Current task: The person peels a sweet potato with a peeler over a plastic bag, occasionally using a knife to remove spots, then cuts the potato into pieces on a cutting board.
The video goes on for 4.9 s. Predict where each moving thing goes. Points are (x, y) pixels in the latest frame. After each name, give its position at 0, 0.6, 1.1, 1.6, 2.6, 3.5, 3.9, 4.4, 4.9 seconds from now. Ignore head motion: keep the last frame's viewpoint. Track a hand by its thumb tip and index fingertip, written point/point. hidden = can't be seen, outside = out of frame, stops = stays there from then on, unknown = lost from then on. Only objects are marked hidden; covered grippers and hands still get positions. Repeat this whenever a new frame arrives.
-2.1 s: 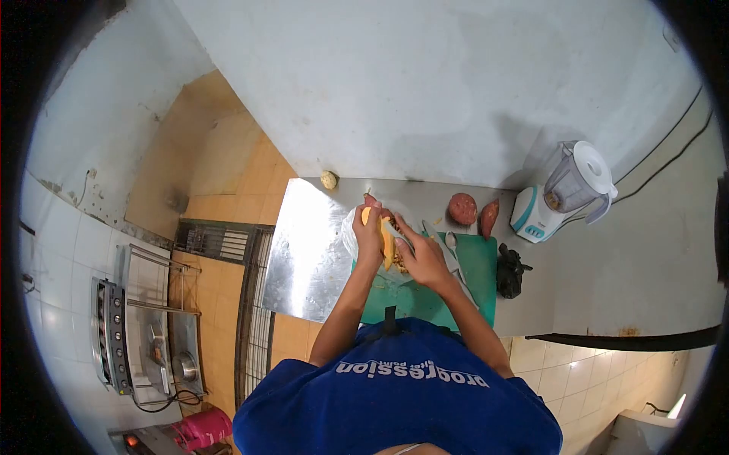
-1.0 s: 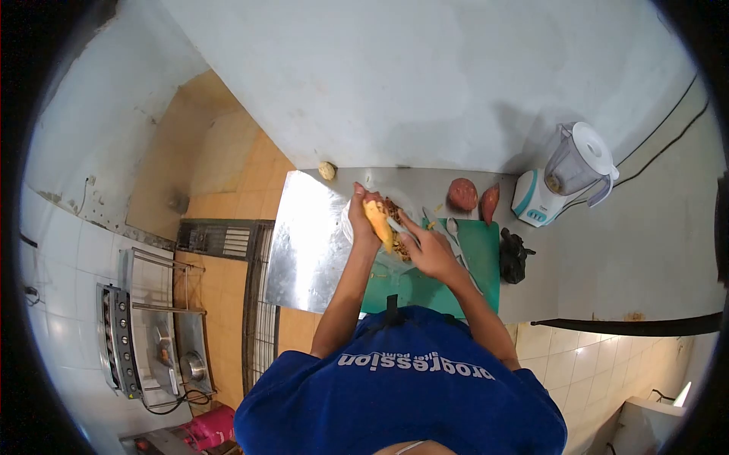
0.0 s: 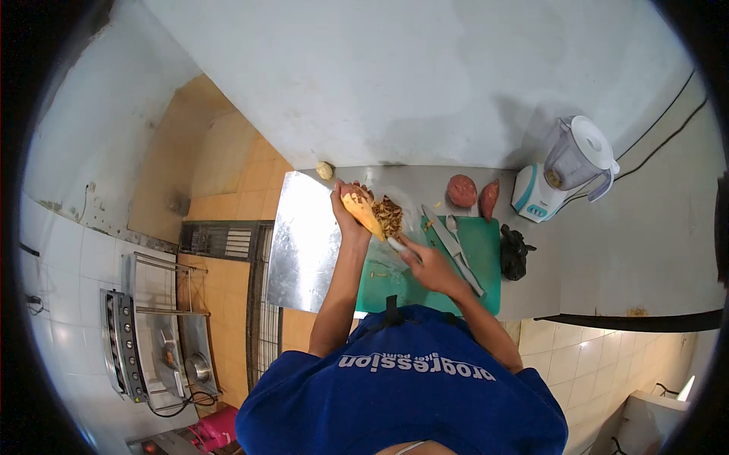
partly peeled sweet potato: (360, 210) (380, 221) (377, 220) (372, 213) (357, 208) (366, 213) (368, 213) (378, 224) (381, 237)
pale Y-shaped peeler: (399, 247) (399, 241) (399, 225) (399, 230) (405, 251) (402, 251) (397, 252) (397, 245) (406, 240)
left hand: (335, 183)/(345, 180) (359, 193)/(368, 194) (352, 188)/(364, 189) (349, 184)/(359, 182) (330, 186)/(343, 184) (344, 186)/(352, 186) (343, 186)/(354, 187) (358, 197)/(358, 186) (367, 211)/(365, 199)
right hand: (403, 255)/(399, 235) (403, 246)/(403, 226) (402, 231)/(403, 218) (404, 236)/(400, 216) (406, 257)/(405, 239) (406, 257)/(404, 239) (401, 258)/(399, 237) (401, 246)/(400, 226) (408, 240)/(413, 232)

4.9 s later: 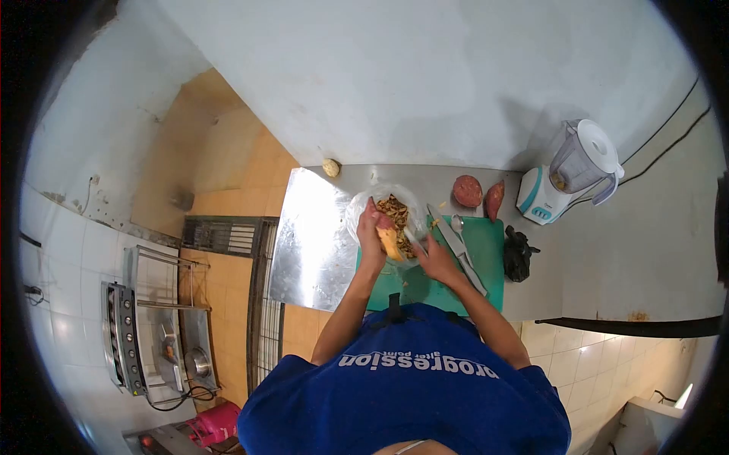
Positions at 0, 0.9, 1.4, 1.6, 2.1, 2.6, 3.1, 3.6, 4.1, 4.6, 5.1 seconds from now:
partly peeled sweet potato: (387, 235) (389, 248) (384, 233) (383, 222) (402, 229) (419, 202) (406, 205) (384, 188) (374, 185) (374, 188) (383, 192)
pale Y-shaped peeler: (412, 239) (420, 243) (410, 228) (400, 235) (433, 207) (437, 185) (421, 208) (403, 227) (400, 239) (400, 238) (405, 242)
left hand: (374, 209)/(372, 197) (379, 222)/(375, 216) (365, 201)/(374, 195) (365, 201)/(372, 192) (390, 208)/(409, 197) (428, 210)/(400, 170) (399, 192)/(408, 182) (373, 179)/(382, 173) (361, 176)/(368, 167) (359, 179)/(374, 174) (367, 185)/(380, 178)
right hand: (414, 239)/(419, 231) (424, 252)/(428, 242) (412, 235)/(410, 211) (409, 241)/(399, 215) (435, 217)/(434, 186) (438, 189)/(433, 176) (430, 214)/(425, 187) (415, 233)/(407, 211) (413, 241)/(405, 220) (411, 243)/(404, 222) (418, 247)/(411, 226)

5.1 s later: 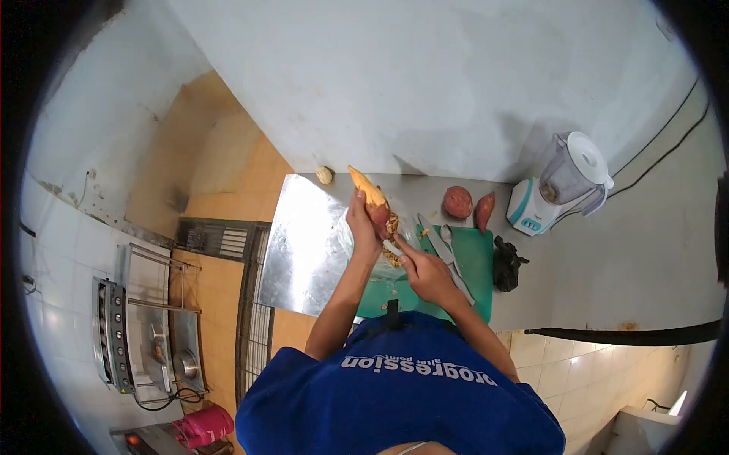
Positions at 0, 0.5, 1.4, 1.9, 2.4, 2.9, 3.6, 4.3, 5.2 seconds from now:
partly peeled sweet potato: (374, 200) (377, 206) (385, 215) (383, 215) (378, 211) (370, 209) (363, 206) (372, 217) (380, 211)
pale Y-shaped peeler: (394, 249) (393, 248) (403, 220) (400, 223) (401, 224) (397, 233) (396, 246) (391, 250) (398, 223)
left hand: (359, 193)/(371, 186) (364, 195)/(373, 188) (373, 202)/(386, 199) (370, 202)/(383, 200) (364, 198)/(382, 197) (352, 199)/(371, 194) (346, 194)/(363, 192) (353, 202)/(369, 203) (358, 197)/(375, 199)
right hand: (406, 254)/(400, 234) (401, 254)/(396, 232) (412, 227)/(409, 204) (408, 231)/(404, 211) (410, 232)/(407, 211) (406, 240)/(401, 220) (402, 256)/(398, 235) (401, 258)/(397, 240) (405, 229)/(403, 211)

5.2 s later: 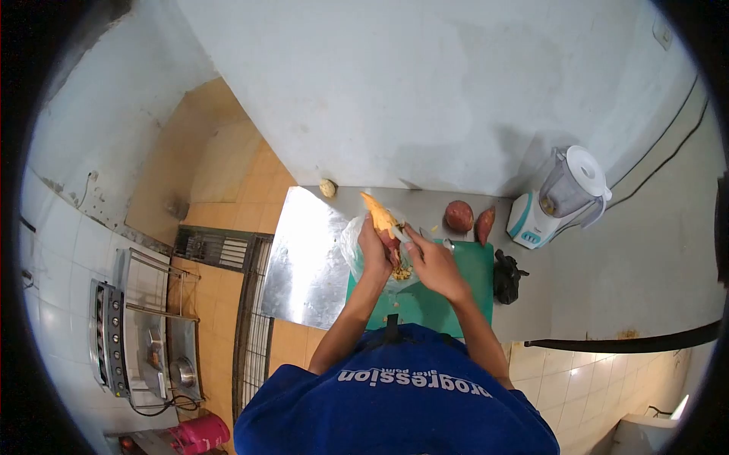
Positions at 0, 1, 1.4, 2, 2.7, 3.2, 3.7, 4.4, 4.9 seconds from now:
partly peeled sweet potato: (384, 225) (386, 227) (380, 217) (389, 213) (376, 244) (375, 250) stops
pale Y-shaped peeler: (402, 237) (410, 237) (412, 244) (413, 237) (421, 252) (410, 264) (413, 265) stops
left hand: (363, 211)/(380, 212) (362, 215)/(377, 216) (362, 206)/(377, 208) (376, 201)/(389, 203) (362, 233)/(373, 235) (362, 241)/(374, 244) stops
right hand: (410, 243)/(407, 225) (417, 245)/(414, 223) (419, 252)/(416, 233) (416, 246)/(414, 225) (416, 252)/(420, 247) (421, 257)/(410, 263) (425, 254)/(410, 258) stops

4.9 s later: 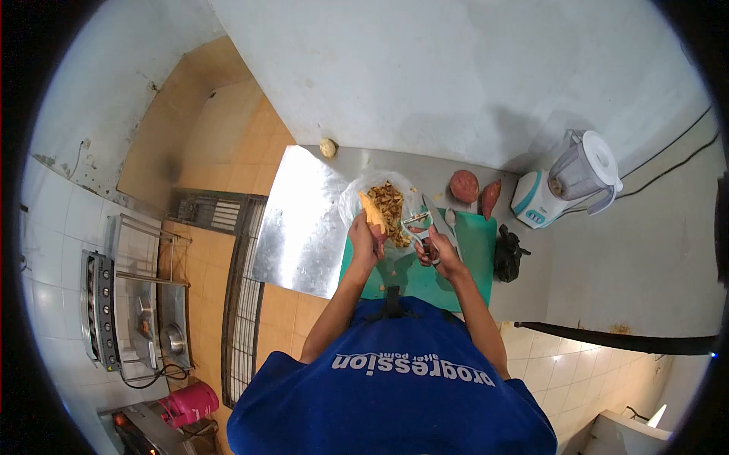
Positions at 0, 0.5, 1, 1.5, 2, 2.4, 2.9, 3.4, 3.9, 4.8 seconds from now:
partly peeled sweet potato: (372, 215) (369, 221) (371, 220) (371, 219) (374, 219) (381, 209) (377, 198) (367, 193) (378, 195) (382, 193)
pale Y-shaped peeler: (419, 229) (423, 230) (422, 238) (423, 233) (422, 232) (410, 229) (396, 226) (400, 232) (396, 229) (398, 221)
left hand: (362, 207)/(375, 212) (357, 210)/(369, 212) (360, 211)/(371, 212) (362, 211)/(373, 215) (360, 210)/(373, 211) (371, 202)/(380, 196) (374, 194)/(374, 187) (355, 182)/(359, 176) (364, 184)/(369, 181) (365, 183)/(375, 183)
right hand: (433, 222)/(409, 227) (424, 232)/(430, 229) (427, 248)/(432, 241) (423, 236)/(418, 242) (422, 235)/(415, 234) (409, 236)/(409, 206) (399, 233)/(397, 201) (402, 240)/(401, 211) (401, 234)/(401, 209) (405, 228)/(406, 206)

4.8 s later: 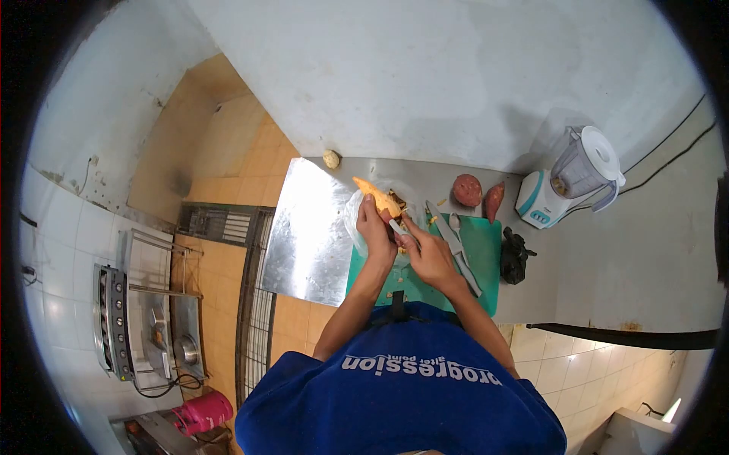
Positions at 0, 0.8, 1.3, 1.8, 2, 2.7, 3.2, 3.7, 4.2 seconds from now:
partly peeled sweet potato: (383, 202) (384, 203) (378, 202) (370, 202) (376, 208) (367, 215) (365, 219) (372, 216) (365, 219)
left hand: (366, 193)/(376, 192) (366, 192)/(378, 194) (363, 192)/(383, 194) (354, 189)/(369, 183) (362, 197)/(377, 190) (361, 207)/(366, 200) (355, 211)/(366, 210) (363, 205)/(374, 203) (352, 207)/(365, 205)
right hand: (406, 236)/(407, 214) (409, 231)/(409, 209) (405, 225)/(405, 202) (408, 234)/(408, 222) (399, 217)/(404, 215) (389, 233)/(398, 235) (392, 234)/(396, 231) (396, 230)/(397, 221) (393, 237)/(390, 217)

